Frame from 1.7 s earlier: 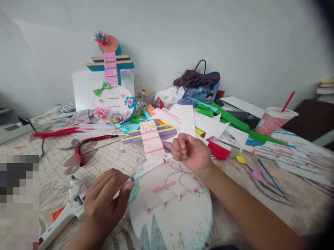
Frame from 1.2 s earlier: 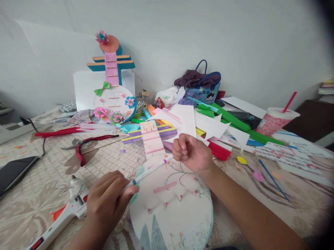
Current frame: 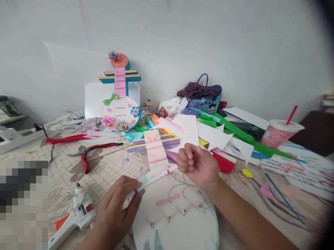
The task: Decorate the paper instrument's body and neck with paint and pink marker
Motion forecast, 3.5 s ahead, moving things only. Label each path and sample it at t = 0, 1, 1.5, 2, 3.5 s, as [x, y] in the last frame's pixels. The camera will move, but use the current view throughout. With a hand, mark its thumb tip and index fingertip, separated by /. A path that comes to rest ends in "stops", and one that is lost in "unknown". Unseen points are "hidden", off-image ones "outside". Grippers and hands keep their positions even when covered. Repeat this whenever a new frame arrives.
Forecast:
white marker with pink and blue bands: [156, 179] [152, 178] [150, 173] [152, 175] [170, 190]
left hand: [138, 192]/[141, 188] [134, 188]/[136, 187] [131, 184]/[132, 180] [134, 186]/[136, 182] [148, 206]/[151, 207]
right hand: [197, 149]/[193, 161] [169, 166]/[170, 174] [171, 163]/[168, 163] [171, 167]/[170, 166] [166, 193]/[165, 197]

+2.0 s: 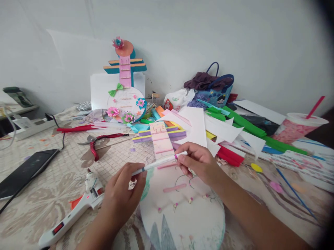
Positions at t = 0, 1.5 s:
white marker with pink and blue bands: [160, 163] [178, 178]
left hand: [142, 173]/[144, 169] [155, 191]/[159, 193]
right hand: [179, 156]/[178, 156] [174, 181]/[173, 184]

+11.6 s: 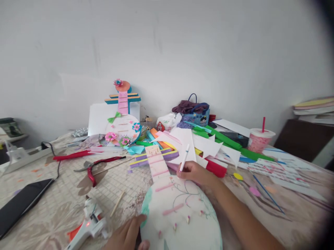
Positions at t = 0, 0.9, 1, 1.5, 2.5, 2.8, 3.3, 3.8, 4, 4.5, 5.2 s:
right hand: [177, 176]/[177, 176] [176, 179]/[180, 177] [176, 178]/[180, 177] [173, 176]/[176, 175] [174, 176]/[175, 176] [175, 175]/[177, 175] [175, 176]/[178, 176] [174, 172]/[177, 174] [176, 168]/[179, 172] [175, 174]/[179, 175] [174, 171]/[178, 175]

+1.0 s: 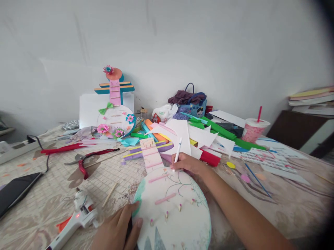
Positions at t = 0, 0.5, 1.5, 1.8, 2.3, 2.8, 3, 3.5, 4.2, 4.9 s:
right hand: [170, 168]/[174, 167] [167, 166]/[171, 165] [169, 166]/[170, 166] [170, 165]/[171, 165] [170, 166]/[173, 166] [169, 162]/[172, 164] [170, 159]/[174, 162] [169, 164]/[174, 165] [169, 162]/[173, 165] [172, 157]/[174, 160]

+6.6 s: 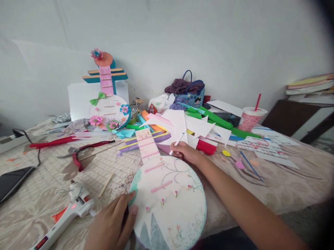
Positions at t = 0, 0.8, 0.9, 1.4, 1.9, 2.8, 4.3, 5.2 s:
right hand: [170, 149]/[174, 154] [168, 156]/[169, 153] [169, 156]/[169, 152] [170, 157]/[170, 153] [164, 153]/[167, 154] [167, 155]/[169, 154] [165, 153]/[168, 156] [171, 150]/[173, 151]

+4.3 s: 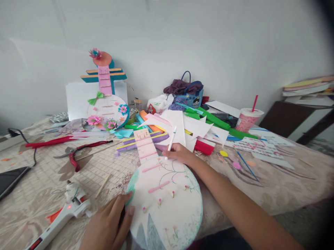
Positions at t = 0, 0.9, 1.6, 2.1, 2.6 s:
white marker with pink and blue bands: [171, 142] [176, 139] [177, 147] stops
right hand: [163, 153]/[166, 157] [168, 150]/[171, 152] [166, 155]/[170, 157] [170, 153]/[171, 155] [167, 155]/[172, 155]

